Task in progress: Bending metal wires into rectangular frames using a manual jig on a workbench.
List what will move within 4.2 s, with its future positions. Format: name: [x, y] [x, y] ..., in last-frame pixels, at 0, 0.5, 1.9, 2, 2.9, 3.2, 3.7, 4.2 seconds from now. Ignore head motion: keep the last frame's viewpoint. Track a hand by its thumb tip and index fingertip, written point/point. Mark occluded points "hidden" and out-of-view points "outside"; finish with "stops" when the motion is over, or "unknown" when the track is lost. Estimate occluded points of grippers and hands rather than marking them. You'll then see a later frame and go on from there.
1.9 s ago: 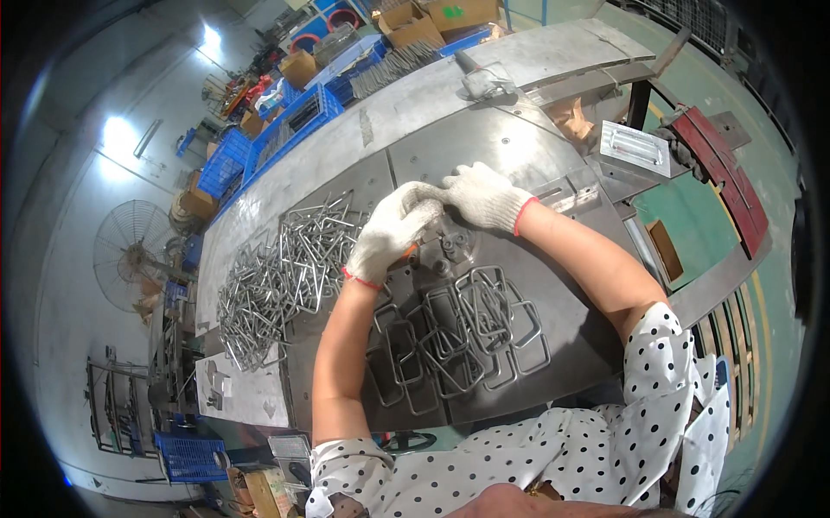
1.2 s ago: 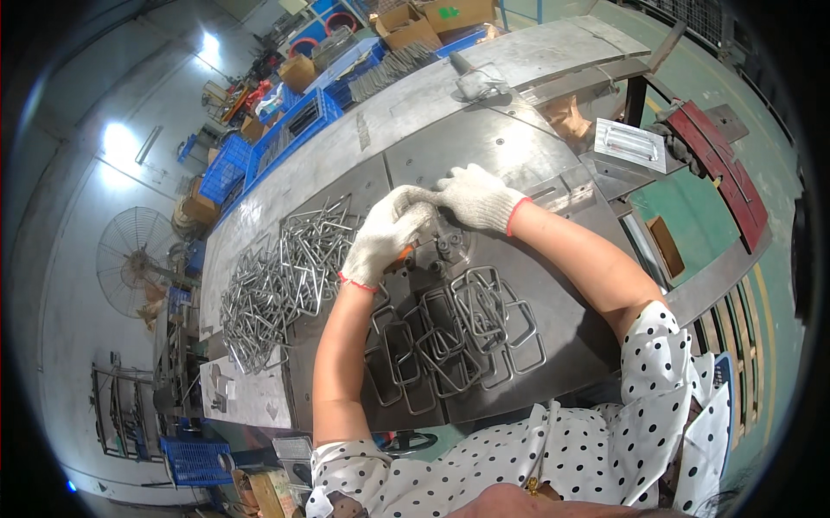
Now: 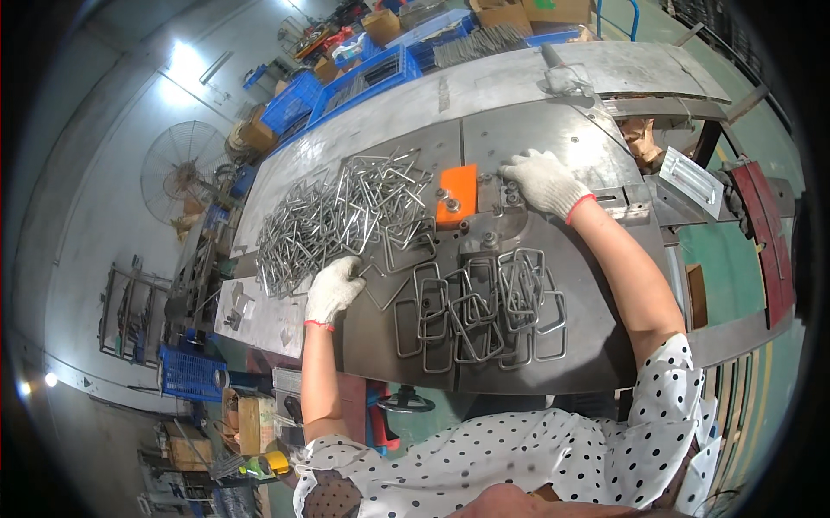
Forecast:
steel wire bent into a rectangular frame: [493, 192] [493, 191] [494, 193] [495, 194] [482, 185] [476, 173] [581, 290] [585, 321]
U-shaped steel wire: [385, 287] [380, 287] [357, 261] [361, 246] [401, 216] [379, 218] [434, 215] [465, 170]
white knit glove with red cuff: [333, 287] [323, 283] [308, 273] [305, 268] [338, 221] [326, 223] [364, 214] [411, 196]
left hand: [360, 280]/[356, 259] [351, 273]/[350, 266] [343, 273]/[345, 256] [341, 259]/[344, 240] [379, 208]/[384, 180] [361, 208]/[367, 181] [408, 201]/[418, 179] [455, 176]/[460, 165]
right hand: [519, 182]/[507, 173] [518, 183]/[506, 174] [516, 181]/[506, 173] [518, 183]/[507, 174] [462, 179]/[491, 172] [467, 171]/[493, 168] [547, 272]/[575, 257] [472, 178]/[467, 153]

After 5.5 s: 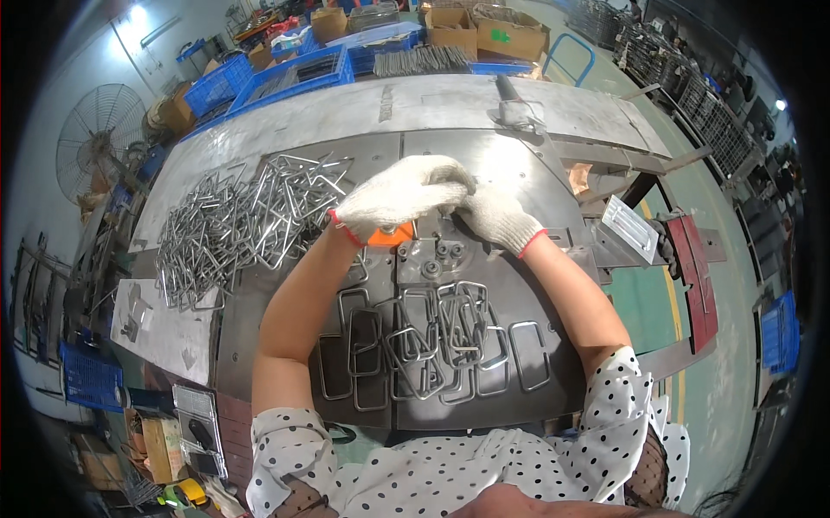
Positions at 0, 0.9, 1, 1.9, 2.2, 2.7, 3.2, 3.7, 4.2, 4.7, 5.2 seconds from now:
U-shaped steel wire: hidden hidden hidden hidden hidden [431, 215] [432, 213] [441, 231] stops
U-shaped steel wire: hidden hidden hidden hidden hidden hidden hidden [263, 322] [282, 340] stops
white knit glove with red cuff: [399, 194] [403, 206] [402, 205] [403, 206] [402, 206] [344, 184] [273, 340] [299, 348] [409, 516] [573, 460] [546, 472]
left hand: [464, 194]/[471, 187] [467, 206]/[473, 202] [466, 207]/[473, 203] [464, 206]/[469, 203] [464, 207]/[468, 202] [412, 174]/[417, 171] [305, 312]/[305, 296] [278, 299]/[330, 281] outside [356, 447]/[379, 418] unknown
right hand: [459, 212]/[450, 205] [459, 209]/[457, 207] [458, 209]/[456, 206] [459, 206]/[456, 204] [460, 208]/[456, 205] [457, 206]/[443, 193] [460, 205]/[445, 192] [433, 236]/[424, 202] [515, 487]/[535, 470] [647, 446]/[670, 433] [588, 470]/[603, 447]

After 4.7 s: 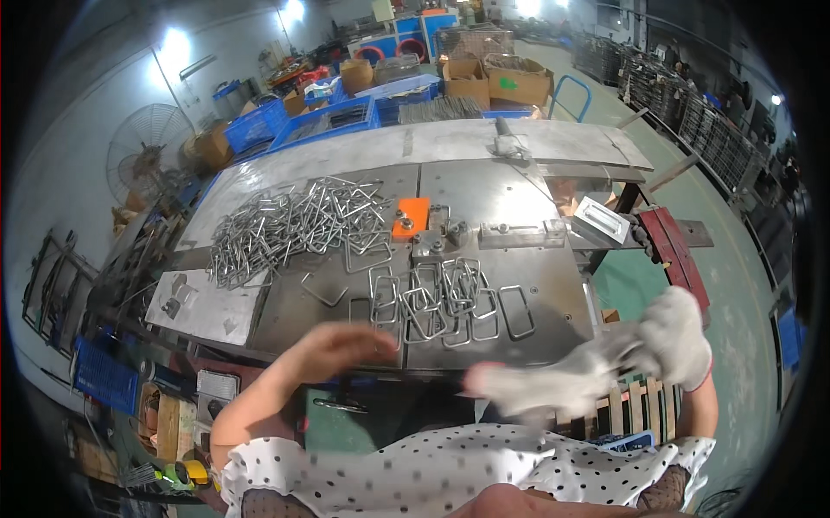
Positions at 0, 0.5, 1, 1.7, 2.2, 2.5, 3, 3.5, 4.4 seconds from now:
white knit glove with red cuff: [558, 382] [538, 403] [561, 399] [550, 394] [541, 391] [544, 397] [540, 390] [528, 387] [532, 388]
left hand: [372, 352]/[393, 338] [431, 479]/[653, 484] [429, 501]/[564, 477] [370, 451]/[526, 400] [328, 463]/[450, 384] [279, 470]/[376, 380] [187, 499]/outside [178, 467]/[171, 434] outside
right hand: [626, 365]/[644, 346] [578, 403]/[587, 376] [557, 403]/[562, 384] [547, 412]/[540, 389] [536, 404]/[533, 386] [549, 410]/[552, 391] [534, 403]/[533, 385] stops

